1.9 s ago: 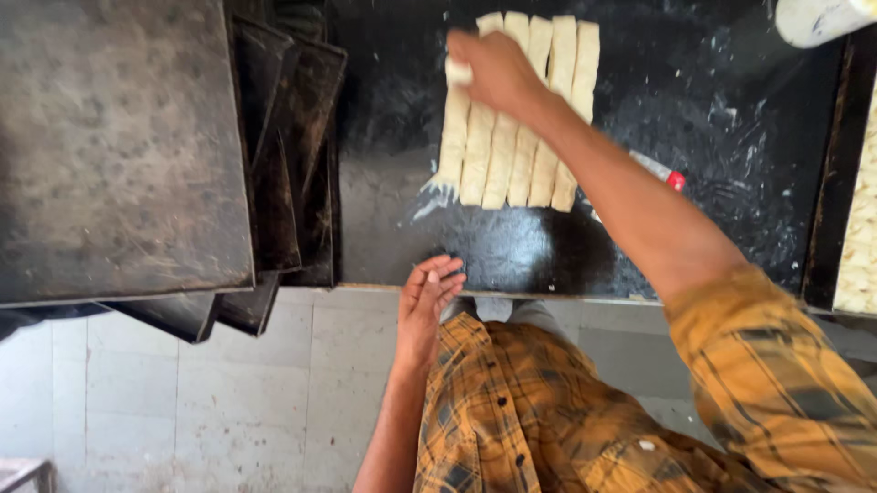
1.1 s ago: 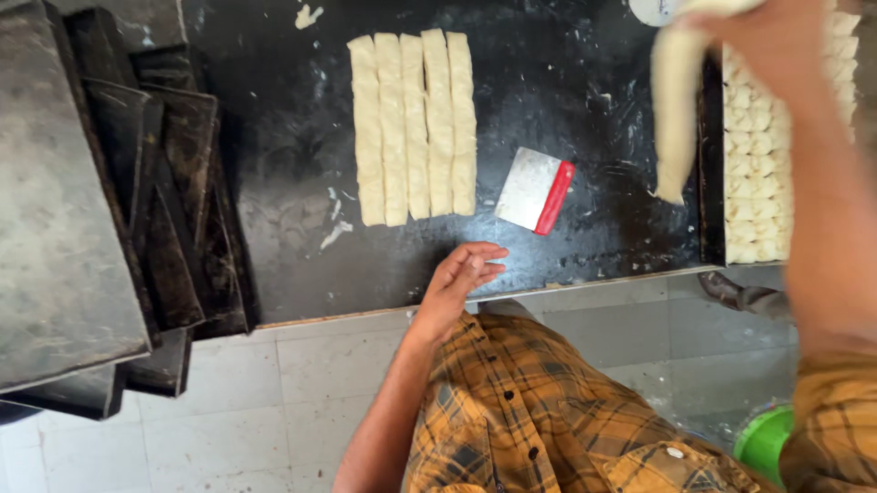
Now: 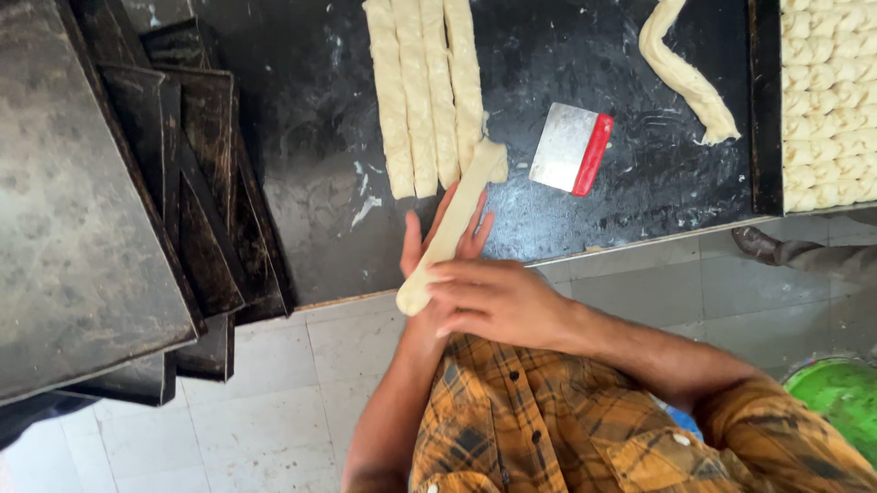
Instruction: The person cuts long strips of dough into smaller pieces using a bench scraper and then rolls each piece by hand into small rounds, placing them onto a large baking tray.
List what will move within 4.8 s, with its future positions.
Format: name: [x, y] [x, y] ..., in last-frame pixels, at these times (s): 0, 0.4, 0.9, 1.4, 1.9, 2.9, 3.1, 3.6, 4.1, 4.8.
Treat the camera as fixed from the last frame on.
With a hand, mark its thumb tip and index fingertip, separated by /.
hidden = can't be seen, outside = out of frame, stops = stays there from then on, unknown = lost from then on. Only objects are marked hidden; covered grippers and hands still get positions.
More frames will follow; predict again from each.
long flat dough strip: [455, 222] [441, 282] [485, 273] [591, 240] [591, 245] [637, 230] [640, 233] [593, 255] [592, 234] [564, 221]
red-handled bench scraper: [570, 149] [570, 149] [570, 149] [570, 149] [570, 149] [570, 149] [570, 149] [609, 174] [690, 168] [663, 181]
left hand: [406, 217]/[459, 186] [372, 308]/[437, 278] [422, 274]/[490, 270] [564, 213]/[613, 240] [525, 216]/[580, 245] [534, 261]/[528, 246] [532, 272]/[525, 250] [532, 274]/[520, 257] [523, 251]/[502, 244] [475, 219]/[454, 228]
right hand: [453, 322]/[442, 292] [516, 169]/[526, 160] [604, 231]/[624, 217] [748, 241]/[773, 219] [656, 311]/[697, 243] [561, 326]/[587, 248] [540, 343]/[553, 262] [621, 200]/[707, 175] [735, 195]/[769, 182] [706, 199]/[733, 186]

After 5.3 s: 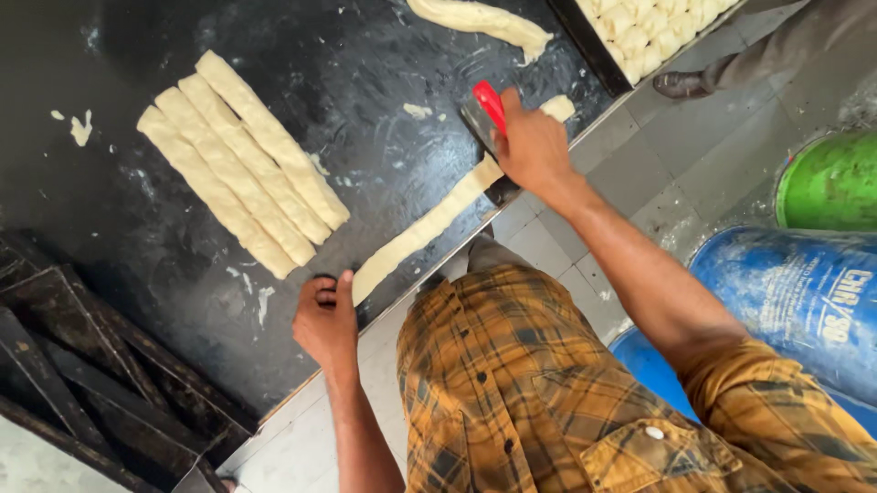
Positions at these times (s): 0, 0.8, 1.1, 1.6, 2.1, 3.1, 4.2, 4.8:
long flat dough strip: [456, 200] [429, 237] [409, 255] [390, 264] [357, 298] hidden hidden hidden
red-handled bench scraper: [484, 118] [439, 161] [419, 199] [376, 215] [343, 283] [342, 180] stops
small dough piece: hidden hidden hidden hidden hidden [314, 290] [393, 249] [393, 239]
left hand: [349, 277]/[334, 287] [380, 277]/[359, 275] [380, 280]/[362, 277] [378, 287]/[362, 281] [335, 298]/[333, 295] [199, 298]/[196, 284] [390, 249]/[392, 228] [396, 247]/[398, 218]
right hand: [502, 142]/[516, 121] [468, 182]/[479, 162] [448, 205]/[458, 188] [417, 229]/[427, 212] [384, 278]/[390, 252] [317, 299]/[307, 288] [492, 129]/[489, 124] [412, 251]/[398, 242]

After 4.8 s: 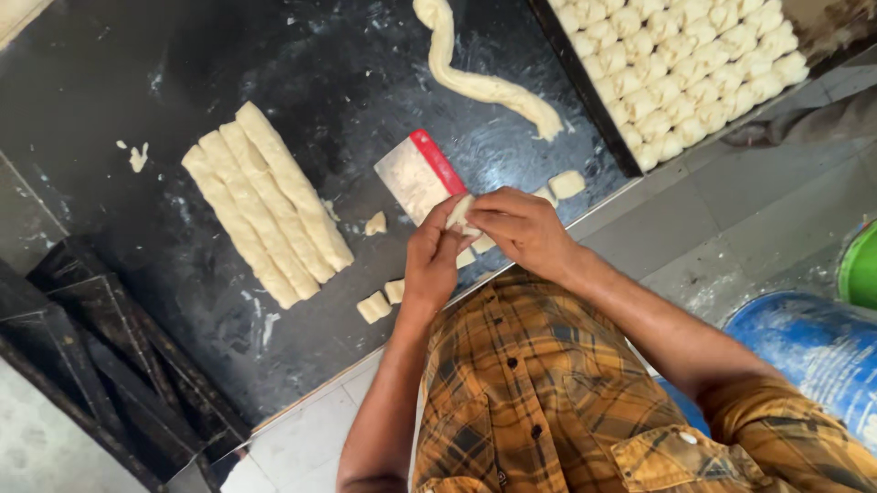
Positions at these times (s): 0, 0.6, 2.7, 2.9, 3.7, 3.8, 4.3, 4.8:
small dough piece: [462, 214] [476, 233] hidden hidden hidden hidden hidden hidden
small dough piece: [566, 183] [566, 183] [566, 183] [566, 183] [478, 203] [471, 207] [450, 192] [453, 201]
left hand: [462, 223]/[465, 196] [463, 239]/[479, 214] [513, 215]/[507, 199] [500, 207]/[499, 193] [472, 205]/[482, 196] [460, 203]/[472, 197] [451, 191]/[446, 175] [455, 203]/[449, 167]
right hand: [481, 225]/[470, 214] [478, 259]/[473, 240] unknown

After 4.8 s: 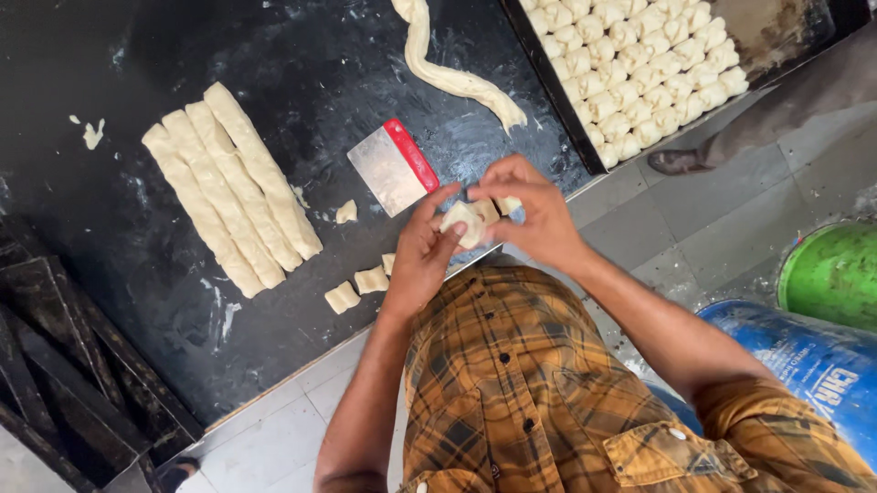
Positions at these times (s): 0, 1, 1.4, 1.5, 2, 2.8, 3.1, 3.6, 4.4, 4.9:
small dough piece: [463, 223] [469, 208] [598, 183] [670, 172] outside [800, 62] stops
small dough piece: [508, 204] [508, 204] [508, 204] [508, 204] [508, 204] [508, 204] [515, 207] [479, 208] [489, 184] [498, 194]
left hand: [461, 224]/[455, 186] [462, 228]/[457, 195] [529, 203]/[542, 183] [564, 203]/[582, 182] [762, 130]/[710, 94] [457, 190]/[456, 177] [440, 219]/[434, 207] [475, 206]/[477, 195] [481, 195]/[480, 168] [487, 205]/[489, 172]
right hand: [475, 230]/[465, 201] [477, 214]/[472, 204] [546, 225]/[558, 195] [593, 199]/[600, 157] [799, 111]/[792, 89] [663, 108]/[656, 89] [517, 213]/[516, 201] [547, 120]/[544, 113] [504, 189]/[495, 178] [500, 202]/[492, 195]

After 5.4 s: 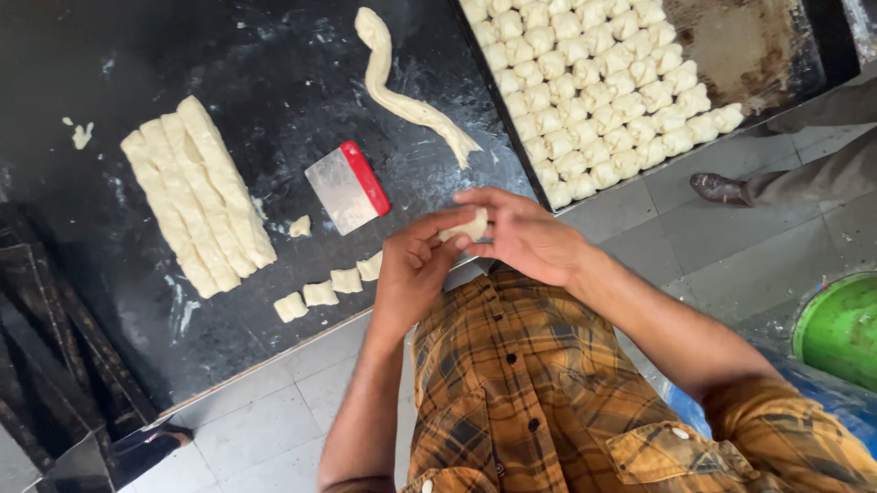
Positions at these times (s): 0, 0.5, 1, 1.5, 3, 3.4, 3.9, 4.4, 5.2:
small dough piece: [466, 227] [470, 219] [637, 196] [868, 73] [703, 140] stops
small dough piece: [472, 238] [472, 238] [472, 238] [472, 238] [430, 229] [439, 212] [467, 220] [479, 227] [487, 220]
left hand: [463, 236]/[472, 210] [463, 225]/[473, 199] [567, 198]/[587, 190] [665, 190]/[654, 172] [428, 233]/[424, 217] [440, 219]/[432, 200] [468, 228]/[454, 191] [465, 232]/[478, 213] [476, 226]/[489, 205]
right hand: [492, 217]/[464, 197] [476, 247]/[471, 223] [612, 201]/[582, 166] [806, 86]/[811, 74] [504, 167]/[502, 164] [492, 210]/[482, 189] [477, 233]/[469, 206] [482, 235]/[483, 204] [485, 235]/[482, 211]

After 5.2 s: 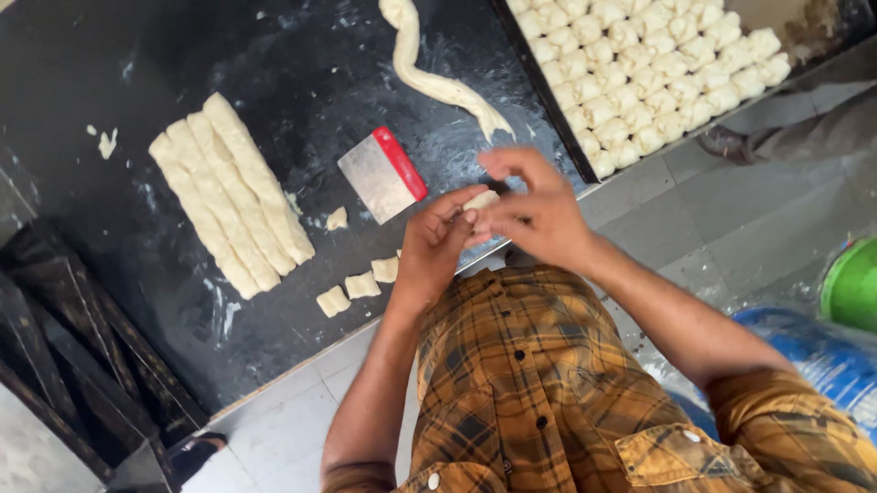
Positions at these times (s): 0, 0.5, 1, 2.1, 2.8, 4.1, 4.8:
small dough piece: [481, 204] [707, 82] [806, 12] [735, 28] stops
small dough piece: [449, 240] [449, 240] [449, 240] [451, 218] [439, 184] [443, 199] [574, 167]
left hand: [471, 211]/[483, 189] [597, 144]/[587, 114] [562, 154]/[545, 129] [449, 220]/[453, 209] [437, 190]/[434, 174] [444, 207]/[443, 186] [578, 169]/[594, 147]
right hand: [481, 221]/[476, 195] [670, 116]/[680, 111] [761, 35]/[779, 8] [511, 124]/[508, 116] [471, 180]/[457, 157] [457, 194]/[443, 189] [603, 163]/[598, 121]

